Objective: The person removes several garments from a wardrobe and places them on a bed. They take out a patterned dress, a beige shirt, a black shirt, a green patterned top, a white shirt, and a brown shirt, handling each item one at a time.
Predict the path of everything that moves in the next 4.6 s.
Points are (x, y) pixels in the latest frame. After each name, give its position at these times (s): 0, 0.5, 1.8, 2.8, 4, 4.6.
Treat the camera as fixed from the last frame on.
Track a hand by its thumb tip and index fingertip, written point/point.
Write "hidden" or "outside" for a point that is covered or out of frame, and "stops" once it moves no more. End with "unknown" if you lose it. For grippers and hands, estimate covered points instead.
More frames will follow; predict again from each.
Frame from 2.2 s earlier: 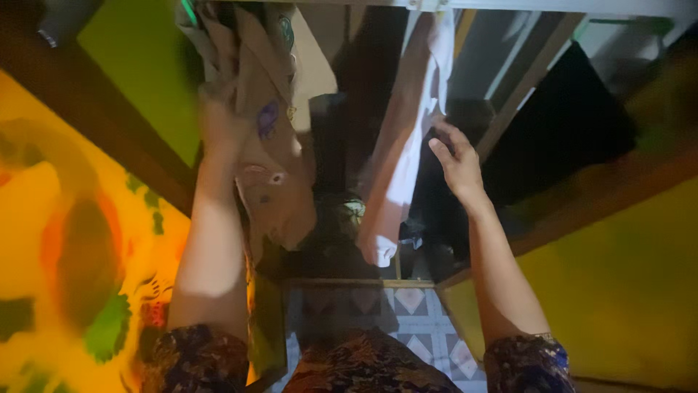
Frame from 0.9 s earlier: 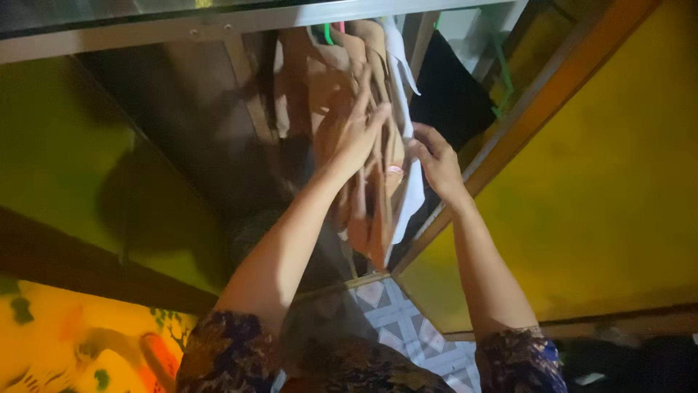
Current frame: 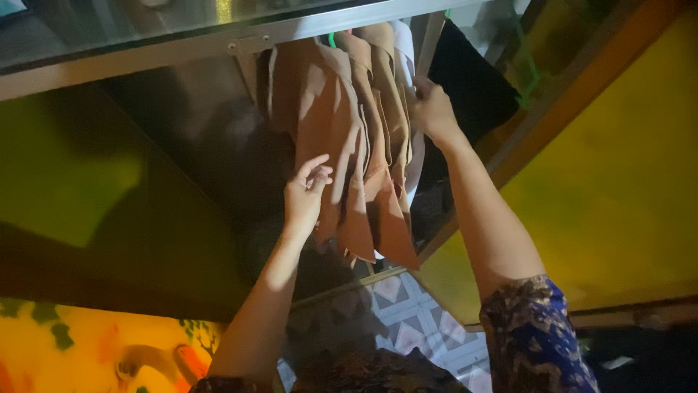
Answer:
white shirt on yellow hanger: (413, 131) (428, 134) (415, 117) (418, 134) (469, 265) (600, 377)
left hand: (326, 172)/(327, 158) (320, 178)/(321, 163) (321, 186)/(324, 175) (340, 201)/(346, 190) (417, 226)/(423, 215) (506, 288)/(517, 282)
right hand: (406, 89)/(408, 84) (411, 57)/(412, 61) (419, 70)/(418, 76) (421, 35)/(428, 47) (527, 259)/(532, 255) outside/(679, 389)

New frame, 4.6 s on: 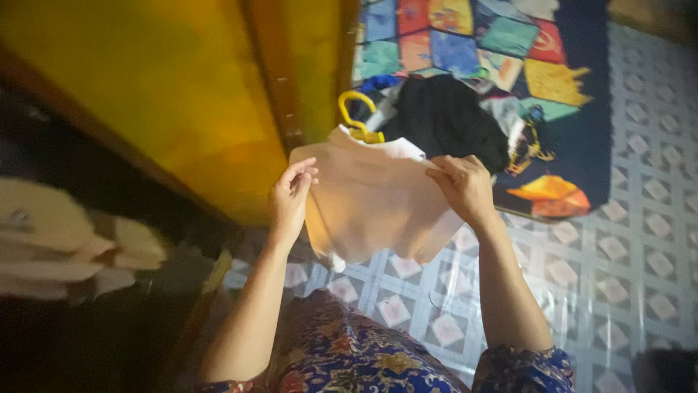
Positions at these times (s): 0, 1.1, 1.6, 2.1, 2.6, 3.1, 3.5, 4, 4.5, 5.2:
white shirt on yellow hanger: (376, 199) (447, 139) (439, 148) (449, 151) (443, 150) stops
tan shirt with badges on black hanger: (65, 224) (65, 224) (65, 224) (65, 224) (65, 224) (65, 224) (65, 224) (65, 224) (65, 224) (44, 99)
left hand: (308, 173)/(314, 162) (368, 149)/(372, 137) (377, 148)/(378, 137) (374, 147)/(372, 136) (350, 175)/(347, 164) (295, 231)/(288, 215) (258, 269)/(217, 261) (177, 284)/(127, 284) outside outside
right hand: (429, 172)/(433, 164) (503, 130)/(508, 127) (498, 115)/(509, 103) (452, 158)/(461, 134) (408, 174)/(407, 146) (352, 206)/(344, 176) (308, 230)/(290, 205) (230, 212)/(201, 190) outside outside

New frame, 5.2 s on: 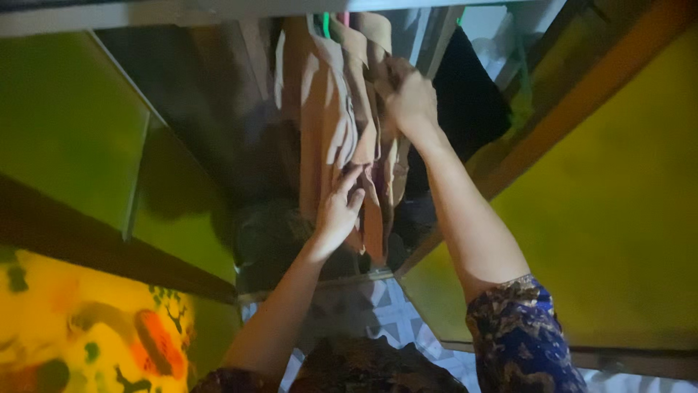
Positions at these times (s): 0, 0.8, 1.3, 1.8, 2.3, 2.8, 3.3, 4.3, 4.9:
tan shirt with badges on black hanger: (393, 136) (411, 149) (430, 222) (464, 302) outside outside outside outside outside
left hand: (363, 190)/(359, 164) (360, 202)/(361, 181) (394, 235)/(400, 222) (455, 260)/(466, 246) (523, 335)/(533, 330) (586, 383)/(600, 379) outside (599, 369)/(612, 358) (588, 363)/(604, 350)
right hand: (380, 80)/(388, 61) (426, 110)/(430, 109) (475, 224)/(479, 213) (540, 334)/(545, 328) outside outside outside outside outside

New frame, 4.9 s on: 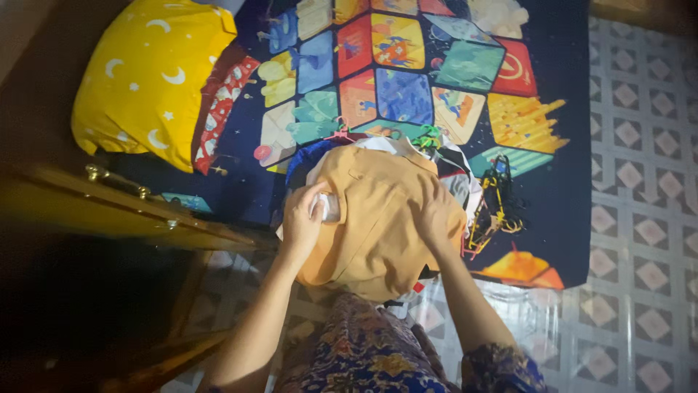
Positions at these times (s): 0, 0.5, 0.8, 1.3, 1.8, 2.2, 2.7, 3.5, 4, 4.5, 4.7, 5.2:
tan shirt with badges on black hanger: (376, 218) (400, 245) stops
left hand: (321, 202)/(322, 184) (305, 232)/(299, 210) (290, 263)/(278, 242) (234, 360)/(211, 347) outside outside outside outside outside outside outside outside
right hand: (409, 202)/(421, 176) (367, 230)/(368, 196) (343, 247)/(336, 213) (277, 323)/(254, 293) (244, 390)/(214, 367) outside outside outside outside outside outside outside

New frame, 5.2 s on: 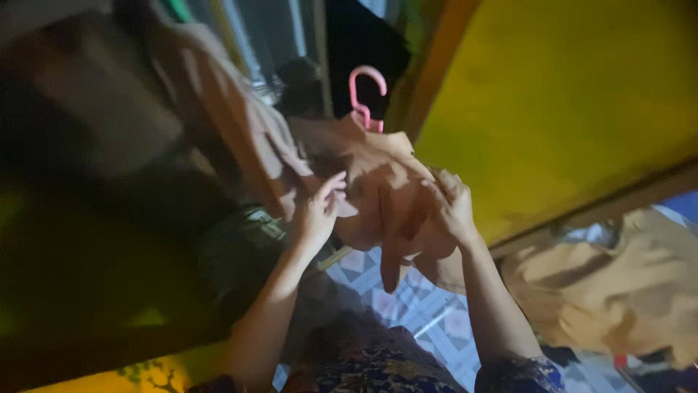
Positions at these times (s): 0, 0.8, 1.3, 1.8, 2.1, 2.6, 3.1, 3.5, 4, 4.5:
orange-tan shirt on pink hanger: (382, 196) (512, 287) (523, 310) (527, 326) (540, 320) (553, 310) (558, 287) (559, 296) (580, 319) (580, 319)
left hand: (337, 197)/(341, 175) (462, 243)/(459, 234) (470, 266)/(478, 247) (447, 254)/(444, 248) (459, 253)/(464, 237) (483, 258)/(490, 242) (507, 251)/(514, 232) (507, 250)/(513, 232) (478, 261)/(484, 241) (454, 283)/(454, 262)
right hand: (426, 183)/(429, 169) (567, 272)/(571, 250) (565, 280)/(564, 276) (597, 307)/(589, 300) (616, 313)/(613, 302) (618, 288)/(620, 275) (651, 249)/(675, 234) (579, 272)/(598, 253) (544, 288)/(564, 257) (494, 284)/(502, 249)

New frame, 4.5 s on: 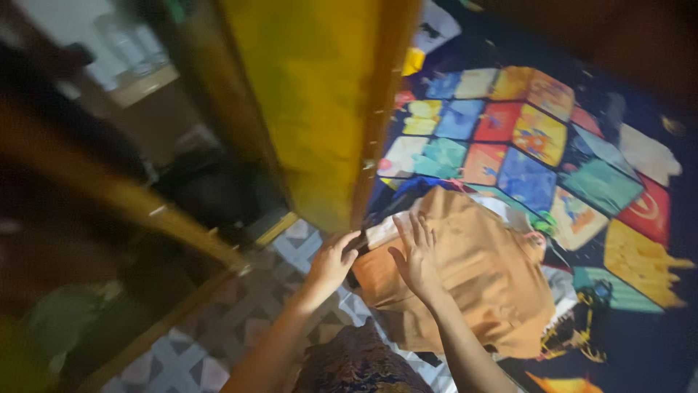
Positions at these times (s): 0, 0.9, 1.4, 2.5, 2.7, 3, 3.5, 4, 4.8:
beige-brown shirt on green hanger: (89, 165) (89, 165) (89, 165) (1, 80) (18, 80) (44, 86) (42, 78) (98, 122) (213, 248)
left hand: (355, 252)/(356, 231) (208, 311)/(169, 285) (135, 307)/(80, 289) outside outside outside outside (2, 202)/outside (77, 189)/(75, 170)
right hand: (391, 251)/(396, 217) (295, 288)/(286, 256) (212, 264)/(191, 228) outside outside outside outside (13, 79)/(25, 70) (200, 237)/(206, 240)

